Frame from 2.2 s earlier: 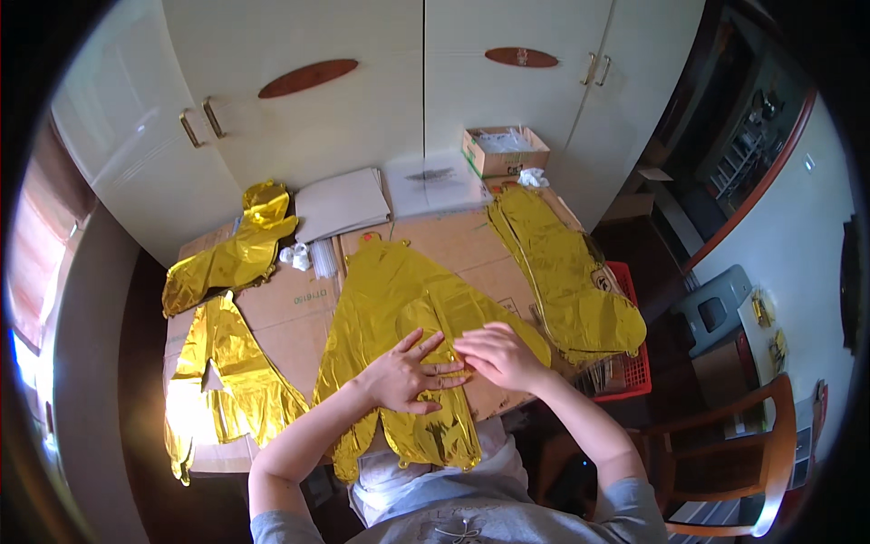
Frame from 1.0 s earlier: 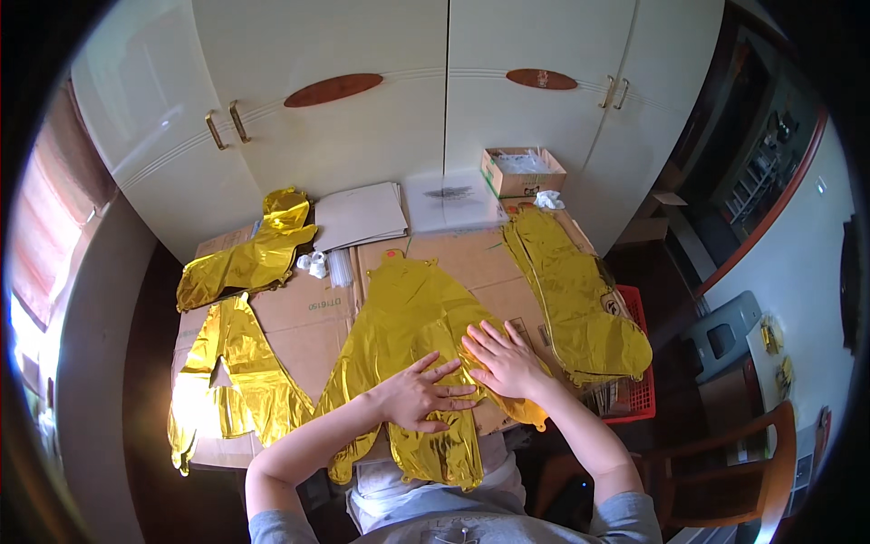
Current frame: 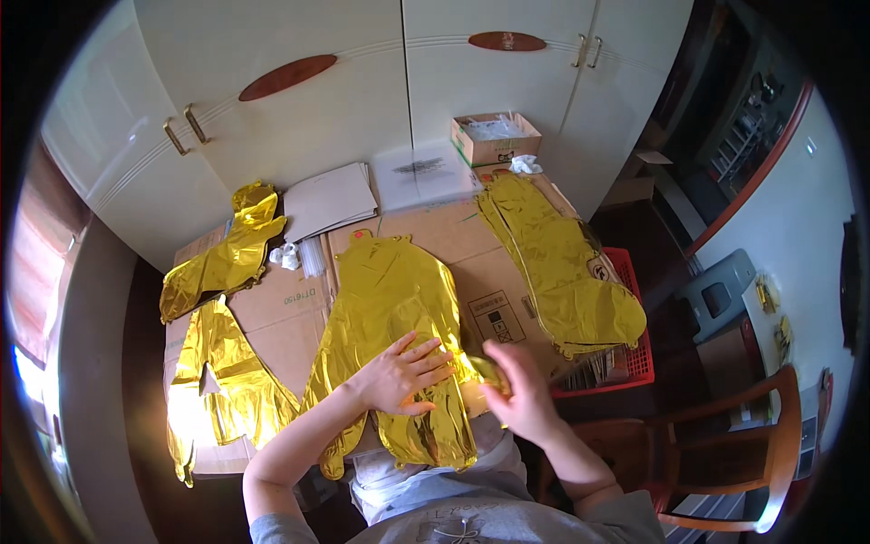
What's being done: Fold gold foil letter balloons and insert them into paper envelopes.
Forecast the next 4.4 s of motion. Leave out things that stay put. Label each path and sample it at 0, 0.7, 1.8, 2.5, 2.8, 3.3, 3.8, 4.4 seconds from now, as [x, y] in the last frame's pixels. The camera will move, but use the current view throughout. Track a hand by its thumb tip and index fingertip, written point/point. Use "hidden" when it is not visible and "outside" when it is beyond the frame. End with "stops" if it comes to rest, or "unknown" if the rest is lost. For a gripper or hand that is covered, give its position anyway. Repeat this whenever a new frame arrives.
left hand: [433, 406]/[451, 368] [407, 350]/[405, 319] [401, 363]/[405, 332] [458, 379]/[448, 319] [452, 381]/[444, 319] [440, 342]/[433, 286] [431, 326]/[414, 253] unknown
right hand: [483, 385]/[487, 344] [399, 421]/[385, 396] [451, 379]/[446, 350] [453, 379]/[447, 349] [454, 379]/[448, 349] [452, 381]/[449, 354] [460, 384]/[451, 368] [474, 397]/[465, 392]

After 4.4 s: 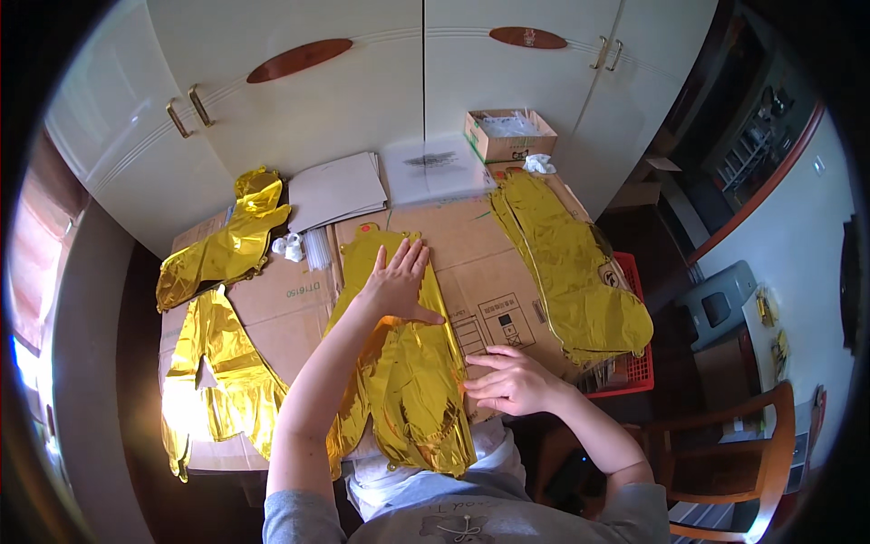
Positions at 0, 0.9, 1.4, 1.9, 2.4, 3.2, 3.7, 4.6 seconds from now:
right hand: [480, 401]/[471, 395] [446, 344]/[443, 316] [454, 362]/[446, 337] [462, 380]/[452, 357] [466, 387]/[456, 365] [485, 404]/[472, 393] [459, 354]/[457, 309] [437, 354]/[440, 298]

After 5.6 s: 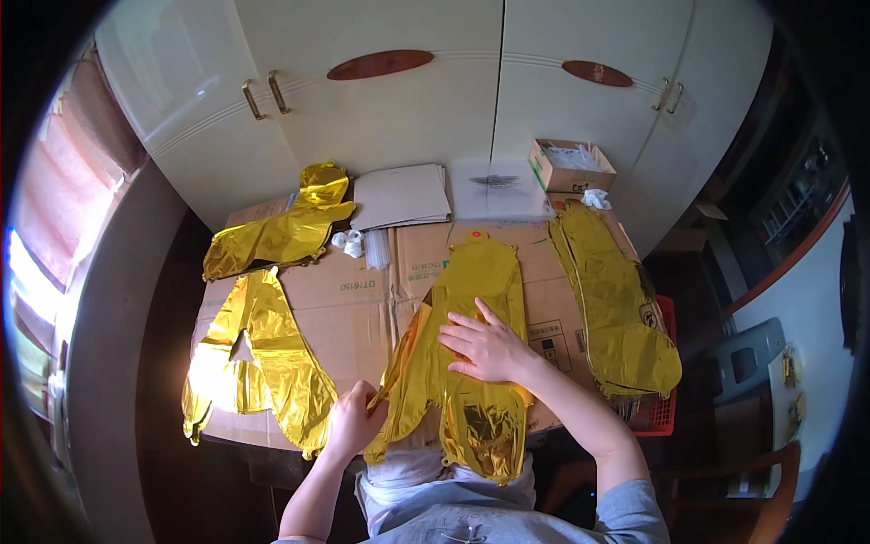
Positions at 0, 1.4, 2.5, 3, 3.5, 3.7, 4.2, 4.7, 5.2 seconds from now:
gold foil letter balloon: [469, 351] [492, 349] stops
left hand: [386, 407]/[373, 400] [453, 348]/[453, 307] unknown
right hand: [450, 368]/[443, 338] [493, 346]/[491, 343] [494, 351]/[491, 350] [494, 352]/[489, 351] [494, 352]/[490, 351] [495, 352]/[491, 353] [493, 347]/[485, 334] [466, 389]/[447, 371] [468, 416]/[445, 408]

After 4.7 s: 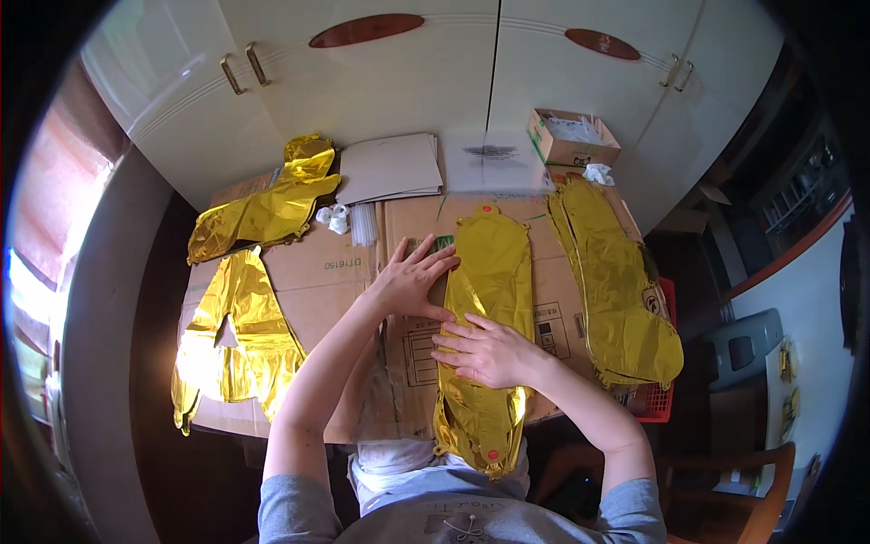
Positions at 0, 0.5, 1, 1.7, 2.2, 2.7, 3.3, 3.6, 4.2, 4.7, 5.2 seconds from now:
gold foil letter balloon: [487, 333] [487, 335] [488, 334] [490, 334] [471, 336] stops
left hand: [450, 320]/[454, 257] [451, 324]/[453, 252] [452, 286]/[444, 238] [446, 275]/[452, 250] [422, 298]/[410, 255] [440, 352]/[420, 293] [442, 352]/[423, 293] [443, 349]/[431, 294] [434, 397]/[437, 346] unknown
right hand: [458, 374]/[437, 355] [459, 403]/[435, 395] [458, 408]/[431, 399] [456, 410]/[430, 400] [463, 412]/[429, 408] [467, 272]/[462, 246] [446, 247]/[439, 226] [455, 245]/[451, 217] [540, 437]/[526, 448] [530, 432]/[521, 441] [531, 432]/[524, 440]

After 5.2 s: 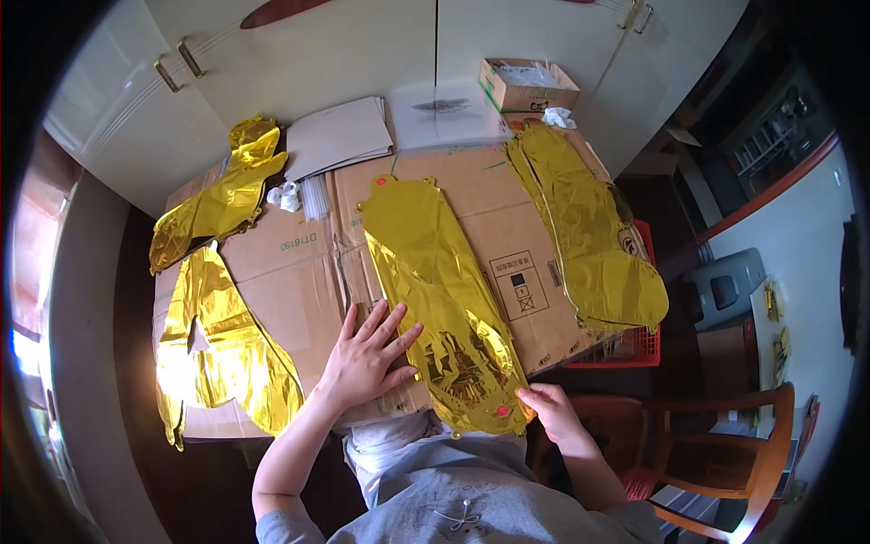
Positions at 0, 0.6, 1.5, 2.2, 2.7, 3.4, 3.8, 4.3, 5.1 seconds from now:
gold foil letter balloon: [439, 302] [432, 317] [437, 305] [422, 320] stops
grey paper card with hang slot: [337, 135] [337, 135] [337, 135] [340, 132] [339, 132] [367, 146] [436, 249] [441, 251] [449, 228]
small white string bundle: hidden hidden hidden hidden hidden hidden [303, 243] [303, 265] [316, 310]
left hand: [415, 370]/[419, 324] [407, 334]/[384, 277] [402, 311]/[387, 254] [331, 175]/[332, 152] [326, 171]/[333, 157] [348, 180]/[345, 176] [418, 312]/[419, 288] [325, 260]/[321, 233] [325, 294]/[330, 294]
right hand: [519, 391]/[513, 400] [514, 298]/[508, 275] [442, 262]/[436, 229] [447, 251]/[448, 213] [445, 252]/[447, 215] [478, 218]/[473, 198] [487, 249]/[489, 214] [494, 246]/[493, 216] [367, 321]/[358, 260]

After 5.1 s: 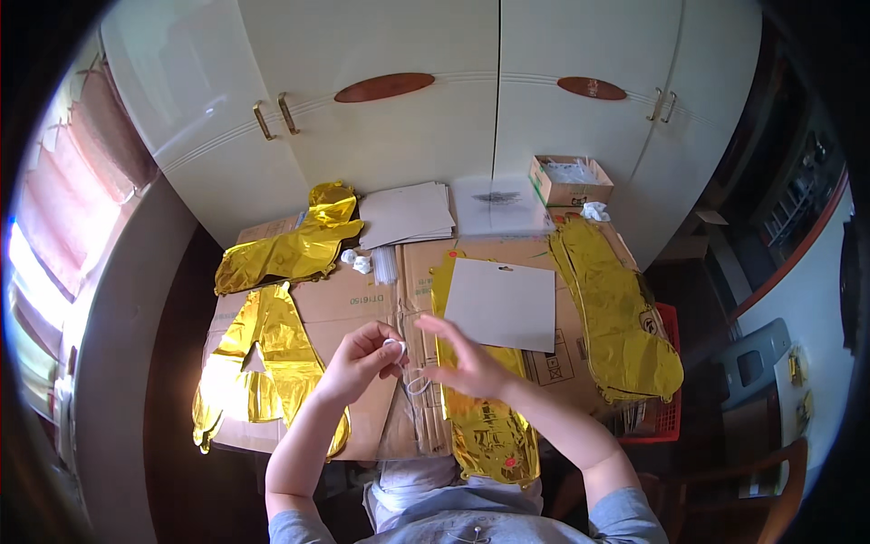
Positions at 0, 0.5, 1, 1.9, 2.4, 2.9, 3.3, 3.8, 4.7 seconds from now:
small white string bundle: [394, 348] [405, 375] [398, 364] [408, 372] [424, 404] [415, 387] [414, 379] [417, 384] [414, 390]
left hand: [395, 342]/[398, 343] [402, 378]/[405, 372] [396, 369]/[403, 357] [402, 376]/[400, 370] [422, 403]/[421, 397] [414, 388]/[413, 384] [405, 380]/[405, 376] [408, 385]/[411, 382] [410, 398]/[412, 392]
right hand: [425, 369]/[424, 320] [417, 378]/[418, 373] [418, 386]/[419, 382] [423, 396]/[422, 392] [427, 373]/[427, 370] [424, 391]/[430, 388] [422, 400]/[428, 396] [422, 405]/[429, 402] [421, 410]/[429, 406]

